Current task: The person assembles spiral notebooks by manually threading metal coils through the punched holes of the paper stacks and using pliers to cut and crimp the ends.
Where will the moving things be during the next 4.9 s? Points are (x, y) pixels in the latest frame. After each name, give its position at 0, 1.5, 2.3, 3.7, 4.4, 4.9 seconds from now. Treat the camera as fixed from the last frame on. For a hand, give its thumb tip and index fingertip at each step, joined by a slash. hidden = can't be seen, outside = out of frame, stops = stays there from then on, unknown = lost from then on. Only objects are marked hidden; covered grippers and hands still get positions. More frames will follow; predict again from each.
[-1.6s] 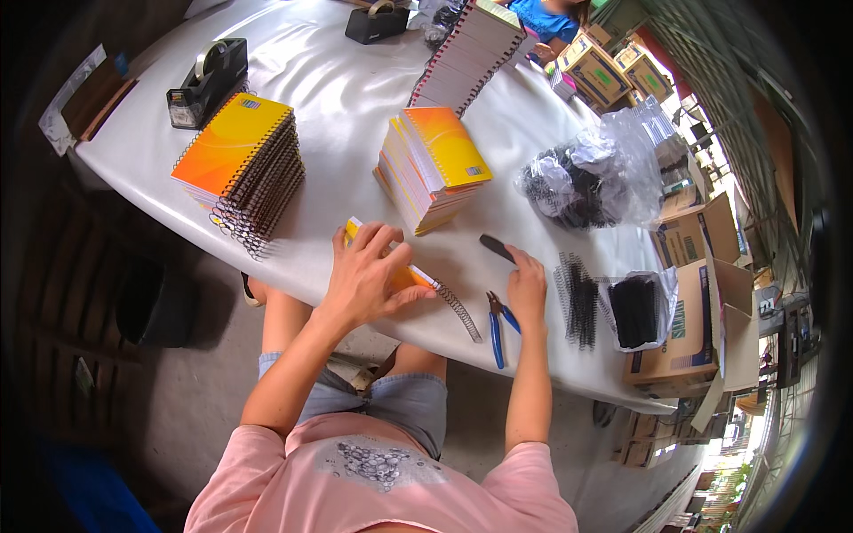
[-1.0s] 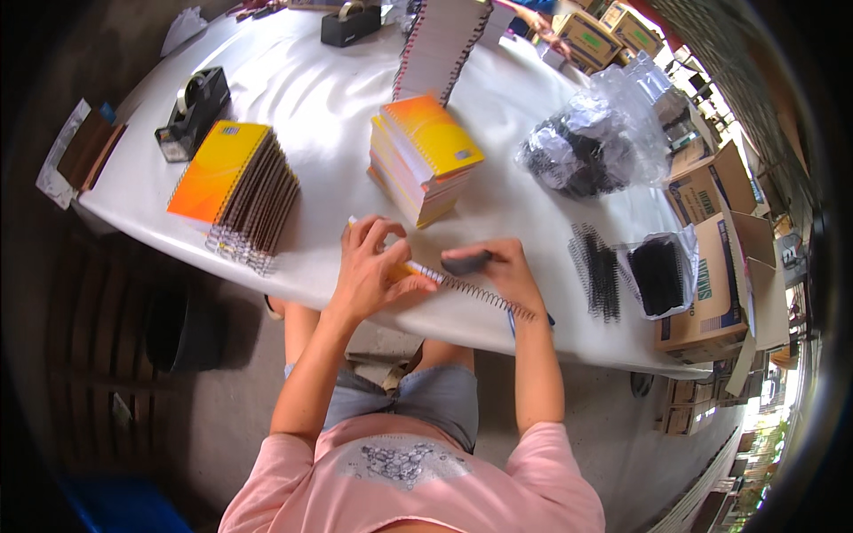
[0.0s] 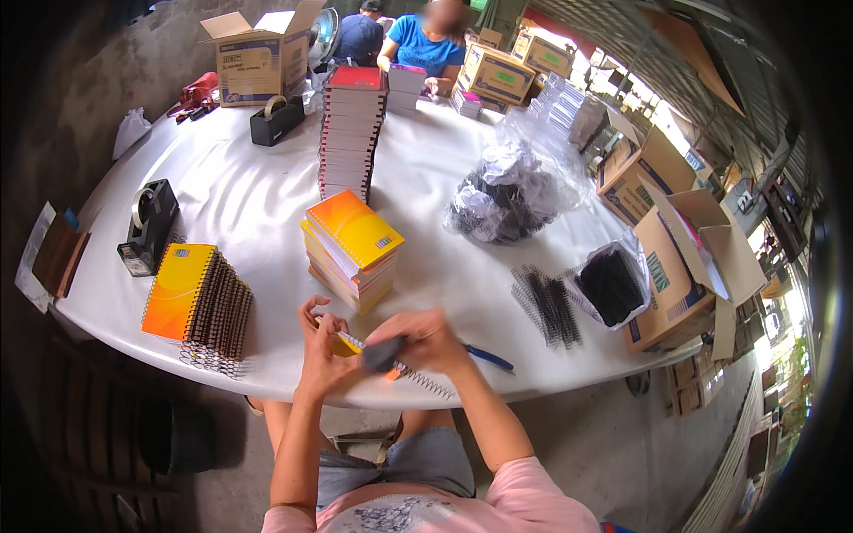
yellow-orange notebook: (367, 354) (374, 352) (355, 344) (193, 324) (182, 285) (177, 284)
black rubber pad: (384, 352) (445, 288) stops
blue-handled pliers: (485, 356) (475, 356) (375, 378) (459, 360) stops
black spiral coil: (408, 372) (377, 337) (355, 336) (162, 297) (157, 276) (154, 279)
left hand: (379, 365)/(338, 332) (354, 348)/(284, 321) (347, 359)/(267, 334) (156, 365)/(118, 348) (125, 316)/(156, 286) (134, 332)/(121, 306)
right hand: (391, 332)/(373, 323) (464, 368)/(477, 337) (367, 390)/(359, 363) (246, 267)/(251, 226) (207, 221)/(203, 224) (401, 226)/(428, 209)

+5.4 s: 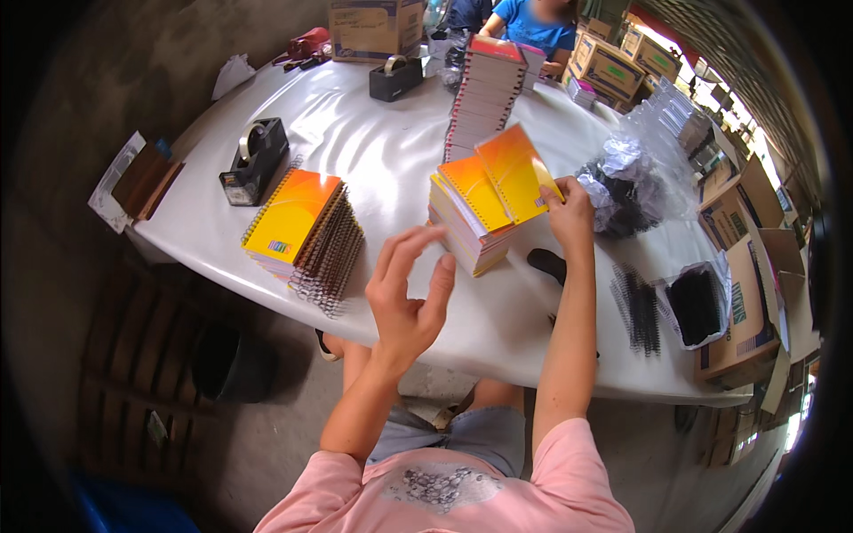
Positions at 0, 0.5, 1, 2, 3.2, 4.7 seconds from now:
yellow-orange notebook: (517, 173) (470, 301) (457, 308) (460, 298) (472, 303) (497, 327)
black rubber pad: (548, 264) (548, 264) (548, 264) (548, 264) (522, 299) (503, 310)
black spiral coil: hidden hidden hidden (516, 323) (531, 344) (510, 331)
left hand: (448, 260)/(432, 224) (446, 297)/(456, 291) (491, 325)/(467, 308) (500, 322)/(475, 294) (501, 331)/(472, 303) (508, 343)/(467, 275)
right hand: (537, 190)/(546, 193) (625, 305)/(639, 288) (647, 295)/(651, 259) (511, 332)/(505, 306) (524, 306)/(517, 297) (501, 311)/(492, 295)

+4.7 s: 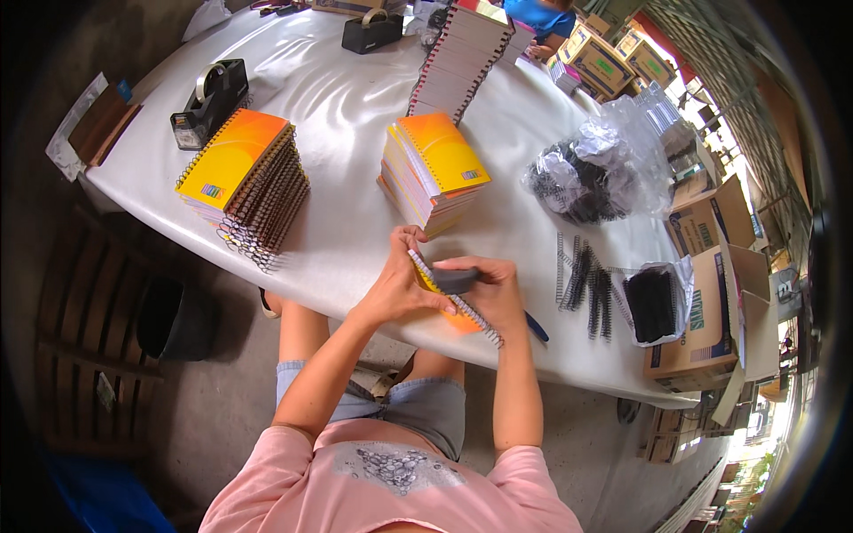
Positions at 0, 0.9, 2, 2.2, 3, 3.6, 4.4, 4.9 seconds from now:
yellow-orange notebook: (445, 296) (415, 258) (404, 256) (374, 253) (241, 159) (250, 154) (228, 156) (228, 156)
black rubber pad: (453, 278) (496, 258) stops
blue-handled pliers: (533, 324) (462, 326) (525, 332) stops
black spiral coil: (458, 301) (428, 250) (413, 227) (370, 203) (272, 168) (276, 166) (252, 169) (252, 169)
left hand: (456, 314)/(418, 236) (404, 271)/(353, 231) (348, 248)/(282, 214) (287, 267)/(223, 230) (176, 191)/(195, 163) (193, 164)/(205, 154) (189, 318)/(133, 293) (414, 194)/(402, 161)
right hand: (450, 279)/(442, 261) (456, 340)/(465, 302) (473, 308)/(499, 275) (437, 252)/(467, 200) (276, 85)/(268, 68) (316, 84)/(278, 113) (467, 167)/(486, 164) (464, 157)/(479, 152)

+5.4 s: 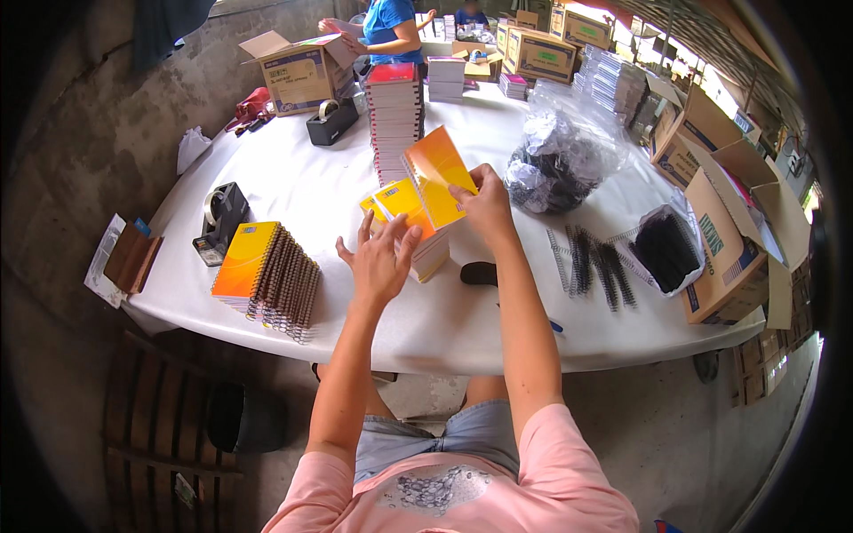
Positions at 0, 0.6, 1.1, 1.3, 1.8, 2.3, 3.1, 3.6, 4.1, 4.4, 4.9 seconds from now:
yellow-orange notebook: (440, 177) (383, 320) (396, 318) (390, 321) (398, 315) (399, 312) (398, 310) (404, 313) (416, 322) (422, 319) (420, 314)
black rubber pad: (481, 273) (481, 273) (481, 273) (481, 273) (481, 273) (481, 273) (481, 273) (481, 273) (491, 262) (492, 314) (466, 304)
black spiral coil: hidden hidden hidden hidden (461, 308) (463, 307) (455, 313) (458, 320) (478, 343) (478, 334) (467, 332)
left hand: (418, 232)/(402, 218) (385, 327)/(397, 315) (437, 322)/(408, 315) (432, 325)/(407, 317) (437, 320)/(411, 311) (438, 320)/(412, 309) (443, 321)/(415, 310) (440, 325)/(415, 310) (447, 338)/(412, 315) (451, 339)/(417, 319) (443, 326)/(409, 305)
right hand: (448, 190)/(462, 182) (555, 261)/(564, 240) (597, 241)/(590, 221) (483, 298)/(474, 290) (451, 314)/(442, 300) (454, 314)/(447, 307) (453, 317)/(451, 309) (451, 315)/(447, 304) (499, 281)/(483, 260) (471, 314)/(455, 305) (460, 306)/(443, 300)

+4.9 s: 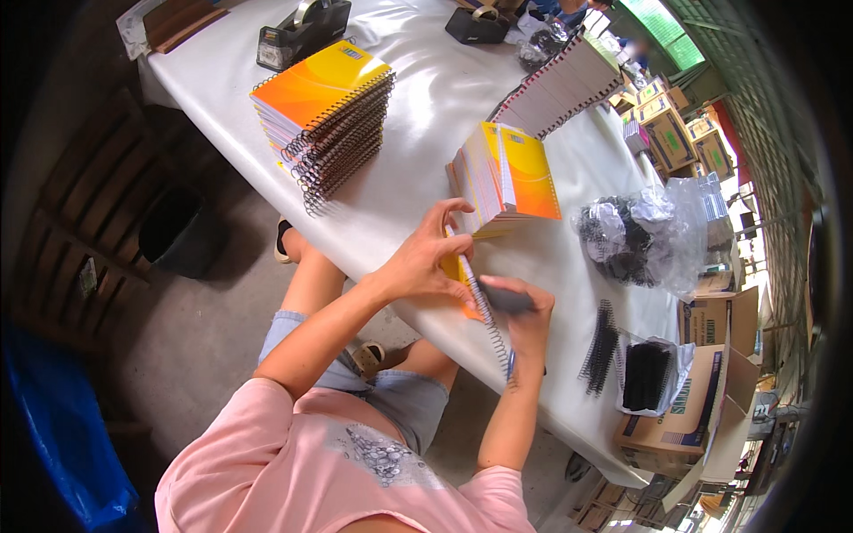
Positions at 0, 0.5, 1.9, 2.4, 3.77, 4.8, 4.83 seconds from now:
yellow-orange notebook: (461, 273) (467, 283) (471, 247) (474, 234) (329, 86) stops
yellow-orange notebook: (526, 172) (526, 172) (526, 172) (526, 172) (526, 172) (464, 279) (462, 279)
black rubber pad: (508, 298) (487, 258) (558, 292) stops
blue-handled pliers: (510, 362) (510, 362) (479, 312) (448, 309) (547, 356) stops
black spiral coil: (489, 324) (484, 297) (483, 247) (482, 236) (307, 56) stops
left hand: (474, 302)/(458, 258) (472, 306)/(453, 228) (444, 257)/(406, 190) (437, 256)/(398, 201) (272, 90)/(275, 73) (496, 306)/(506, 265) (494, 305)/(502, 264)
right hand: (497, 294)/(488, 277) (494, 276)/(483, 259) (454, 327)/(472, 295) (451, 327)/(449, 293) (388, 53)/(394, 43) (484, 287)/(489, 274) (487, 292)/(492, 276)

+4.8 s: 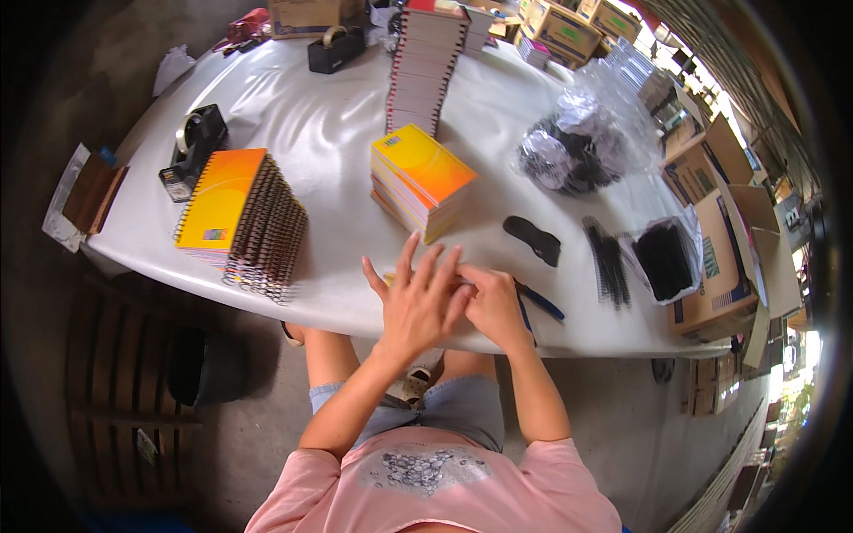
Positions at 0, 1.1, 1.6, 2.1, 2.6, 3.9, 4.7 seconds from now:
black rubber pad: (532, 240) (532, 240) (532, 240) (532, 240) (532, 240) (474, 284) (462, 269)
black spiral coil: hidden hidden (492, 283) (485, 285) (487, 297) (490, 320) (459, 306)
left hand: (468, 292)/(451, 254) (468, 292)/(434, 281) (463, 288)/(431, 276) (465, 291)/(434, 278) (468, 290)/(436, 276) (459, 314)/(422, 292) (441, 306)/(400, 275)
right hand: (457, 283)/(454, 267) (614, 249)/(611, 232) (490, 287)/(483, 272) (492, 282)/(480, 275) (487, 290)/(472, 283) (481, 290)/(469, 282) (469, 272)/(453, 259)

